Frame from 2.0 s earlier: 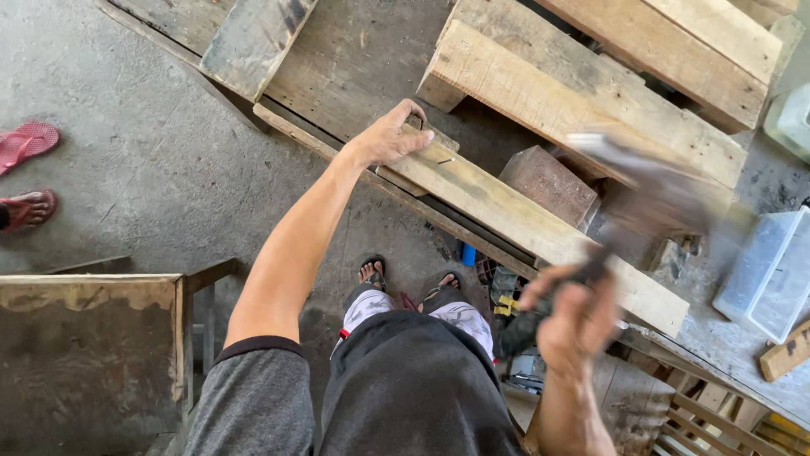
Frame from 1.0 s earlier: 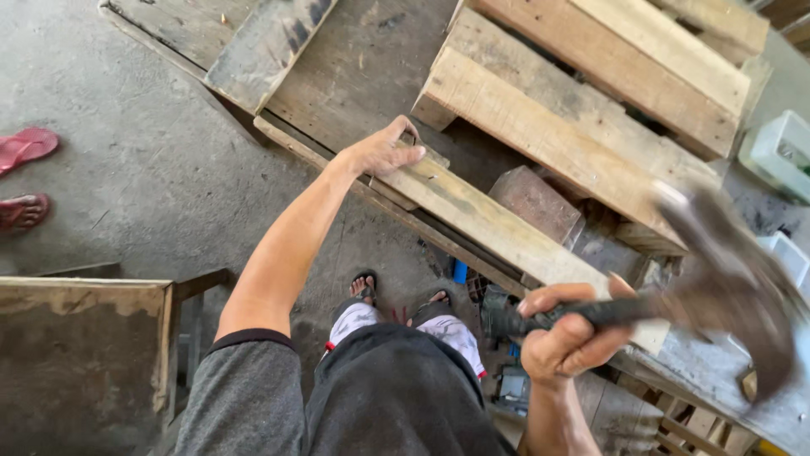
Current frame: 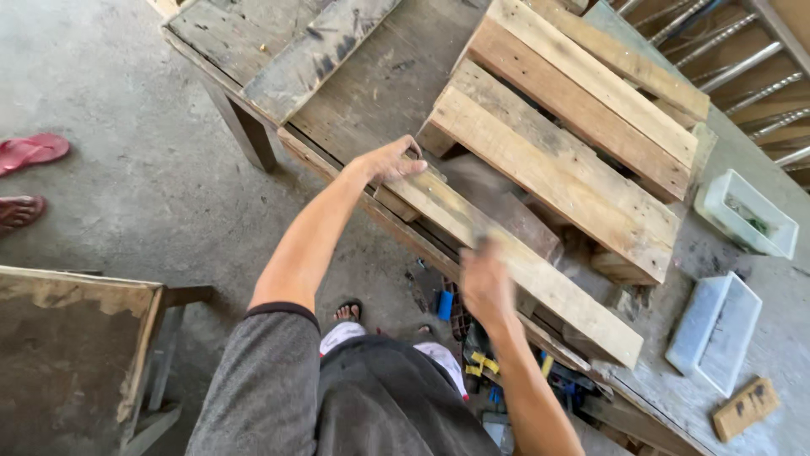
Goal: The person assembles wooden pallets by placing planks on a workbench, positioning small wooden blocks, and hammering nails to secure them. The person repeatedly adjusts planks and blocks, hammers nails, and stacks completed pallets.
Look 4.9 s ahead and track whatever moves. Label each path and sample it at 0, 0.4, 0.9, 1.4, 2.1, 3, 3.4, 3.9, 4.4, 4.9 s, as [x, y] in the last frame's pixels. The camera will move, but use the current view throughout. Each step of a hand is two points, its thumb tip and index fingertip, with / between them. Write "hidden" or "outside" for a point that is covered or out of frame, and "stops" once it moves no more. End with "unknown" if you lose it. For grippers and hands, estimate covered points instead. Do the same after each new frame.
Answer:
claw hammer with black grip: [482, 238] [522, 273] [508, 272] [506, 271] [637, 297] [626, 310] stops
pale wooden plank with end blocks: [509, 260] [509, 260] [509, 260] [509, 260] [509, 260] [509, 260] [509, 260] [509, 260] [507, 261] [492, 257]
reddish-brown wooden block: [525, 228] [525, 228] [525, 228] [525, 228] [525, 228] [525, 228] [510, 224] [508, 239] [483, 279] [468, 276]
left hand: [432, 165]/[423, 150] [436, 164]/[426, 144] [425, 157]/[411, 134] [423, 171]/[414, 151] [421, 210]/[405, 180] [451, 291]/[444, 278] [488, 260]/[467, 217] [501, 279]/[460, 231] [493, 295]/[439, 250] [445, 241]/[417, 224]
right hand: [484, 256]/[487, 251] [513, 289]/[510, 288] [503, 284]/[509, 280] [500, 289]/[503, 284] [582, 303]/[598, 282] [688, 311]/[695, 315] [737, 331]/[736, 333] [640, 340]/[637, 339] [625, 332]/[623, 333] [623, 345]/[621, 344]

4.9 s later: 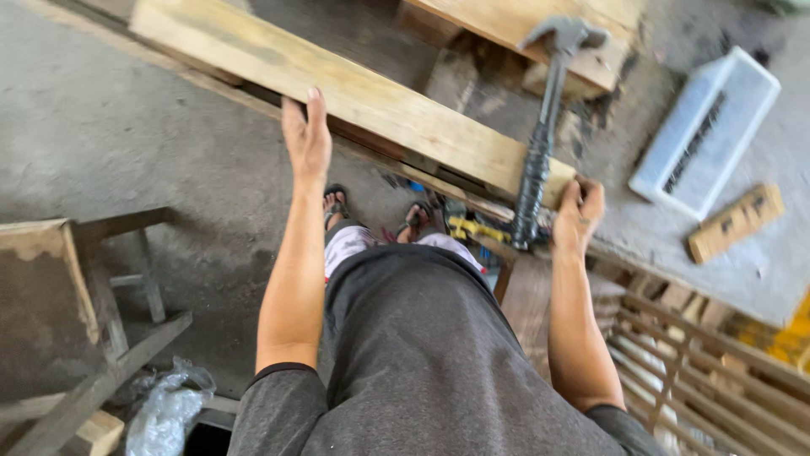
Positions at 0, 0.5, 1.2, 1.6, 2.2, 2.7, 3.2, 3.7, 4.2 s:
reddish-brown wooden block: [361, 134] [375, 133] [398, 134] [373, 139] [378, 131] [388, 66] [398, 45] [411, 47] [411, 53]
left hand: [318, 95]/[291, 80] [350, 133]/[319, 97] [376, 139]/[368, 80] [357, 149]/[347, 78] [359, 145]/[345, 49] [348, 101]/[336, 39] [345, 112]/[329, 83] [374, 35]/[350, 27] [372, 42]/[360, 14]
right hand: [577, 180]/[576, 178] [595, 177]/[597, 179] [441, 185]/[444, 182] [402, 175]/[405, 175] [412, 168]/[412, 173] [399, 168]/[401, 170] [477, 95]/[487, 91] [448, 76]/[455, 72] [455, 74]/[462, 71]

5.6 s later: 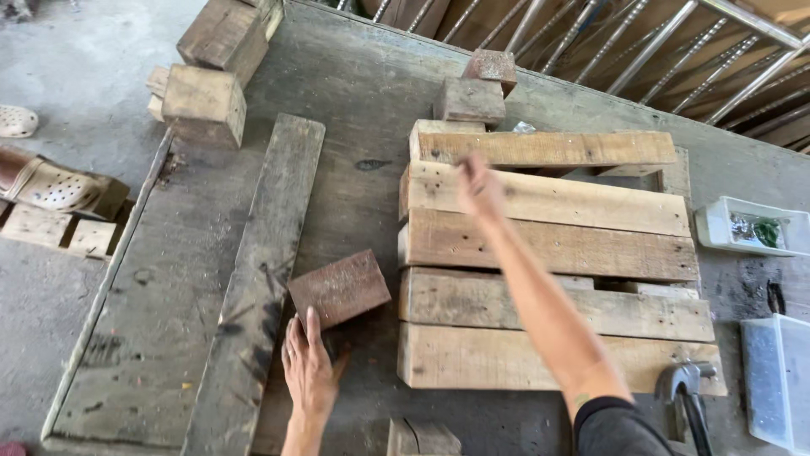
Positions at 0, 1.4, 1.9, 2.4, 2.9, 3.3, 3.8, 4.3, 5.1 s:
reddish-brown wooden block: [339, 290] [335, 333] outside outside outside outside outside [505, 409] [522, 437]
left hand: [349, 344]/[308, 305] [340, 358]/[290, 321] outside outside outside/[468, 446] [504, 432]/[479, 400] outside/[489, 449] [530, 415]/[500, 378] [495, 437]/[467, 409]

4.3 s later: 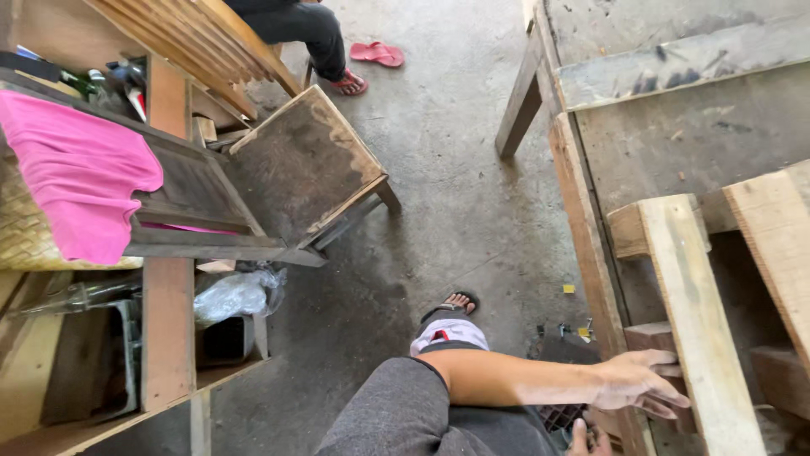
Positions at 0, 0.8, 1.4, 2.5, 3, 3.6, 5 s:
pale wooden plank with end blocks: [702, 348] [702, 348] [717, 375] [750, 367] [746, 363] [737, 360] [670, 370]
reddish-brown wooden block: [658, 361] [667, 370] [667, 369] [667, 369] [667, 369] [677, 380] [666, 405]
left hand: [671, 391]/[672, 357] [630, 351]/[646, 314] [660, 364]/[661, 304] [715, 328]/[704, 311] [701, 335]/[678, 302] [671, 335]/[659, 308] [634, 379]/[629, 341]
right hand: [579, 401]/[587, 400] [634, 424]/[655, 418] [708, 433]/[667, 427] outside outside [682, 439]/[711, 435] outside

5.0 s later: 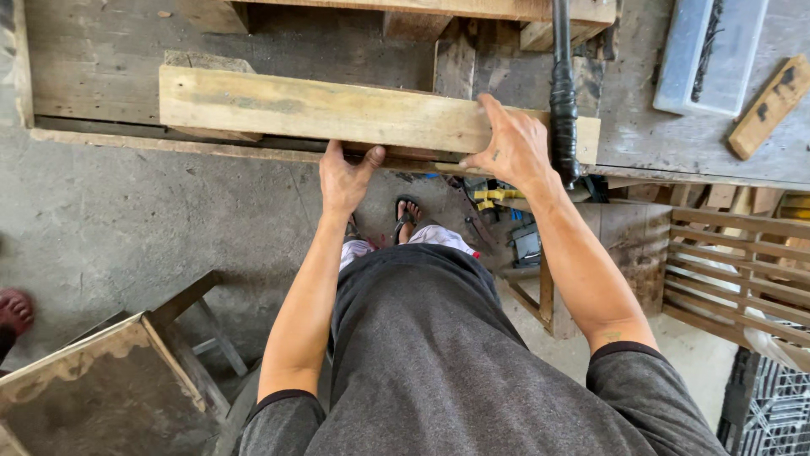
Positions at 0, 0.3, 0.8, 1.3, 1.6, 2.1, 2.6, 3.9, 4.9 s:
claw hammer with black grip: [563, 76] [563, 76] [563, 76] [563, 76] [558, 120] [645, 221] hidden [542, 283] [628, 98]
pale wooden plank with end blocks: [377, 117] [384, 115] [380, 113] [380, 113] [380, 113] [380, 113] [380, 113] [380, 113] [376, 97]
reddish-brown wooden block: [411, 153] [411, 153] [411, 153] [411, 153] [411, 153] [411, 153] [411, 153] [411, 153] [382, 133]
left hand: [385, 147]/[355, 130] [375, 148]/[338, 123] [407, 216]/[413, 212] [357, 183]/[362, 181] [311, 141]/[315, 134] [366, 122]/[360, 120] [357, 100]/[344, 92] [301, 136]/[300, 133] [364, 145]/[346, 95]
right hand: [465, 168]/[484, 97] [445, 173]/[475, 94] [420, 223]/[415, 189] [565, 63]/[593, 34] [540, 51]/[565, 41] [643, 197]/[657, 189] [476, 121]/[482, 117] [529, 258]/[531, 254] [488, 136]/[495, 71]

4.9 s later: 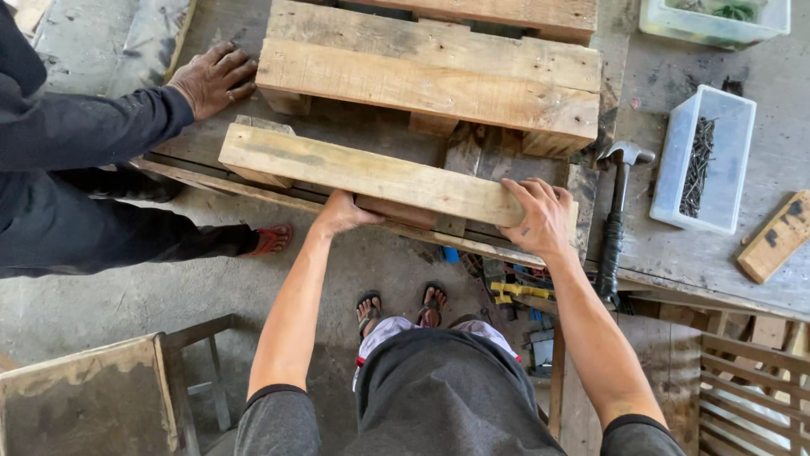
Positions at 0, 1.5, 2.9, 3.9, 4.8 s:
pale wooden plank with end blocks: [395, 181] [411, 169] [428, 173] [415, 179] [406, 186]
reddish-brown wooden block: [397, 212] [385, 73] [388, 97] hidden hidden
pale weathered wooden block: hidden [395, 199] [395, 199] [395, 199] [400, 217]
left hand: [385, 222]/[379, 180] [376, 89]/[333, 55] [380, 306]/[375, 295] [378, 279]/[371, 267] [401, 220]/[381, 190]
right hand: [499, 231]/[509, 176] [499, 217]/[508, 165] [530, 230]/[553, 157] [544, 238]/[562, 187] [438, 233]/[425, 158]

